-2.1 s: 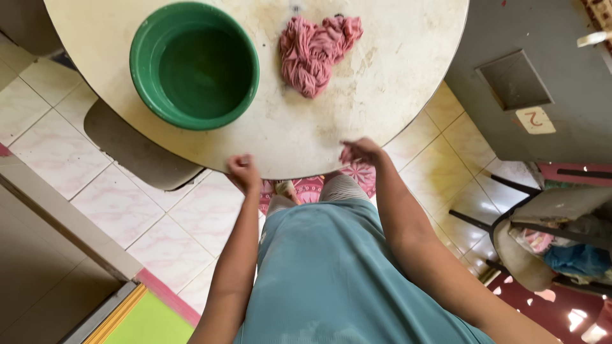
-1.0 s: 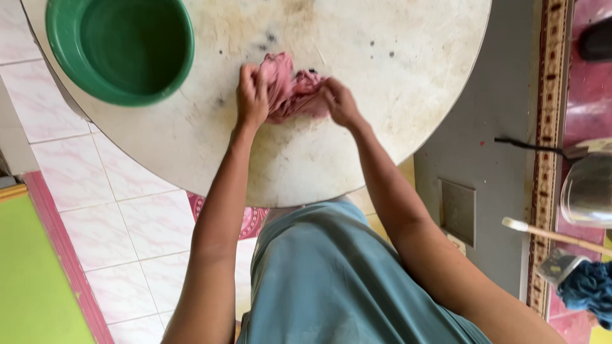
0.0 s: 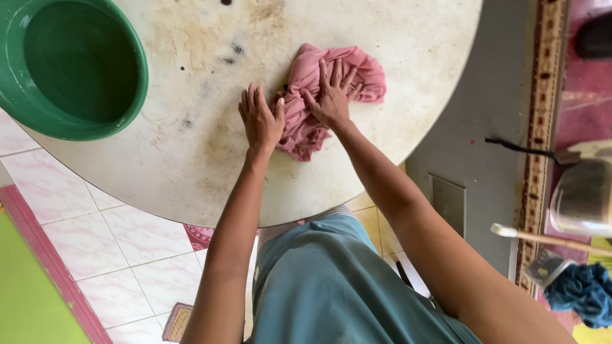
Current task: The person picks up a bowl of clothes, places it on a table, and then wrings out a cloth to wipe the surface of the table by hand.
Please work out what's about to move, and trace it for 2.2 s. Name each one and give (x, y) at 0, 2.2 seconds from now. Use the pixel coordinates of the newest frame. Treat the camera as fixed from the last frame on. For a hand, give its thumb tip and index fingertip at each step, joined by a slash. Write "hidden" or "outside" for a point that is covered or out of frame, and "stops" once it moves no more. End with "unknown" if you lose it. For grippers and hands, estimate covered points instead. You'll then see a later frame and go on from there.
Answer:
pink cloth: (323, 94) (320, 81)
left hand: (282, 100)/(258, 85) (270, 144)/(238, 99)
right hand: (307, 91)/(323, 60) (241, 73)/(238, 50)

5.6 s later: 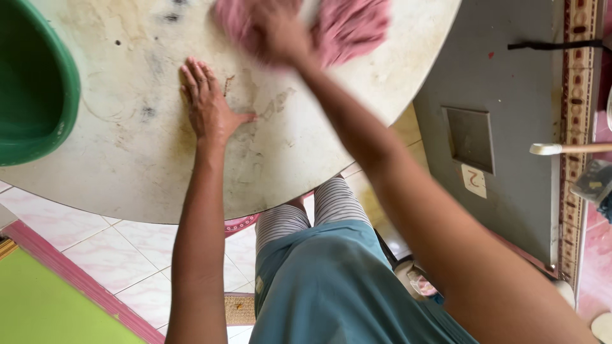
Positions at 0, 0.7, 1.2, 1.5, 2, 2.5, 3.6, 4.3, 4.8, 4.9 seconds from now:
pink cloth: (316, 27) (398, 21) (356, 8) (332, 2) outside outside outside outside (238, 4) (222, 55)
left hand: (256, 117)/(197, 61) (256, 118)/(198, 60) (256, 116)/(197, 60) (257, 117)/(198, 59) (260, 110)/(199, 52) (257, 110)/(198, 52) outside (252, 62)/(214, 47) (235, 93)/(207, 84) (226, 101)/(202, 93)
right hand: (251, 41)/(243, 10) (387, 39)/(398, 1) unknown

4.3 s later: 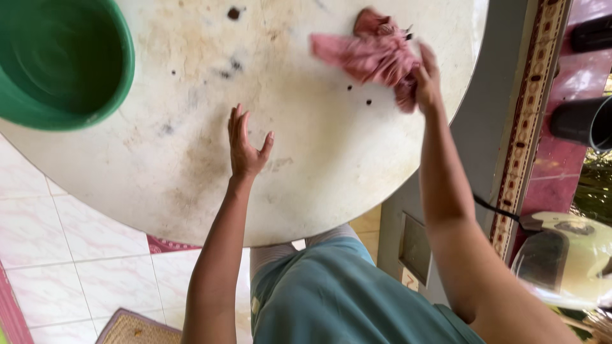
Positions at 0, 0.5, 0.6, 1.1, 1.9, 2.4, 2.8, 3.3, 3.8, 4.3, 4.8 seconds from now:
pink cloth: (375, 57) (279, 86) (249, 114) (357, 128) (301, 141) (300, 186) (300, 177) (295, 172) (290, 175) (283, 163) (281, 169)
left hand: (271, 133)/(247, 111) (246, 146)/(227, 130) (237, 150)/(220, 134) (193, 208)/(174, 190) (199, 212)/(187, 181) (201, 200)/(191, 174) (199, 201)/(190, 176) (198, 204)/(191, 176) (196, 208)/(190, 176) (196, 208)/(189, 177) (165, 200)/(164, 178)
right hand: (412, 58)/(406, 46) (272, 107)/(285, 79) (246, 139)/(252, 108) (350, 148)/(370, 136) (298, 149)/(308, 133) (250, 175)/(257, 179) (271, 166)/(271, 161) (243, 169)/(243, 167) (244, 166)/(241, 166) (247, 128)/(241, 124) (251, 173)/(254, 162)

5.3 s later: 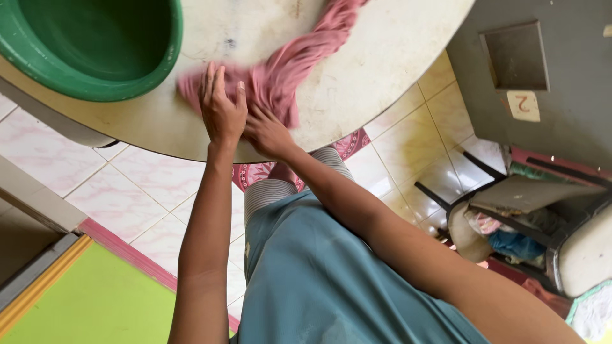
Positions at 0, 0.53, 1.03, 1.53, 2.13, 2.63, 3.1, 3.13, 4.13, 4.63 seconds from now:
pink cloth: (277, 75) (388, 60) (339, 78) outside (282, 24) outside outside outside outside outside
green plastic basin: (86, 34) (86, 34) (86, 34) (86, 34) (86, 34) outside outside outside outside outside
left hand: (239, 83)/(222, 67) (267, 98)/(252, 81) (272, 92)/(249, 72) (274, 97)/(249, 72) (156, 99)/(144, 99) (77, 71)/(57, 70) outside outside outside outside
right hand: (253, 130)/(241, 115) (353, 54)/(354, 45) (337, 116)/(345, 95) outside (308, 84)/(323, 43) outside outside outside (239, 6)/outside outside

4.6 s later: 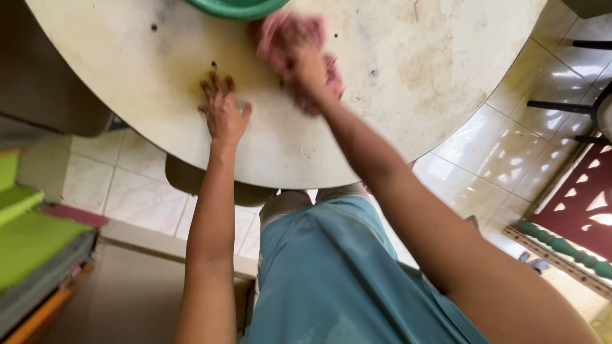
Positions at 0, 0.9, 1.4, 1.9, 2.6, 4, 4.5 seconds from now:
pink cloth: (298, 55) (340, 57) (394, 69) (239, 84) (346, 54) (234, 135) (384, 100)
left hand: (251, 106)/(229, 74) (252, 108)/(232, 76) (251, 107)/(230, 74) (209, 86)/(193, 75) (189, 137)/(157, 132) (166, 141)/(152, 136) (172, 132)/(150, 134)
right hand: (283, 68)/(282, 58) (332, 65)/(333, 44) (400, 54)/(398, 35) (233, 106)/(214, 85) (318, 44)/(316, 25) (233, 163)/(227, 150) (396, 116)/(402, 107)

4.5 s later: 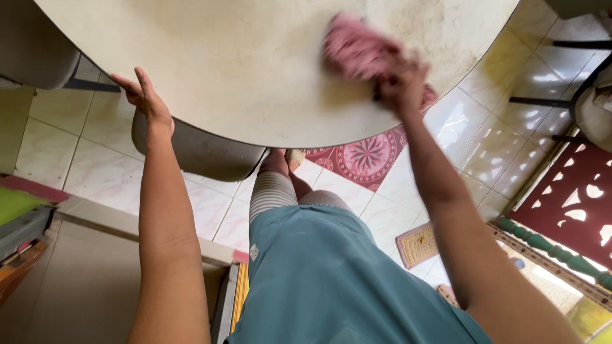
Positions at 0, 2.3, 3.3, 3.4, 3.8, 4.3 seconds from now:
pink cloth: (371, 57) outside outside (140, 1) outside outside
left hand: (136, 70)/(112, 76) outside (112, 6)/outside (121, 17)/outside (137, 80)/(94, 21) (136, 81)/(97, 27)
right hand: (383, 75)/(390, 64) outside (140, 52)/(113, 2) (140, 50)/(117, 0) (133, 45)/outside (114, 38)/outside

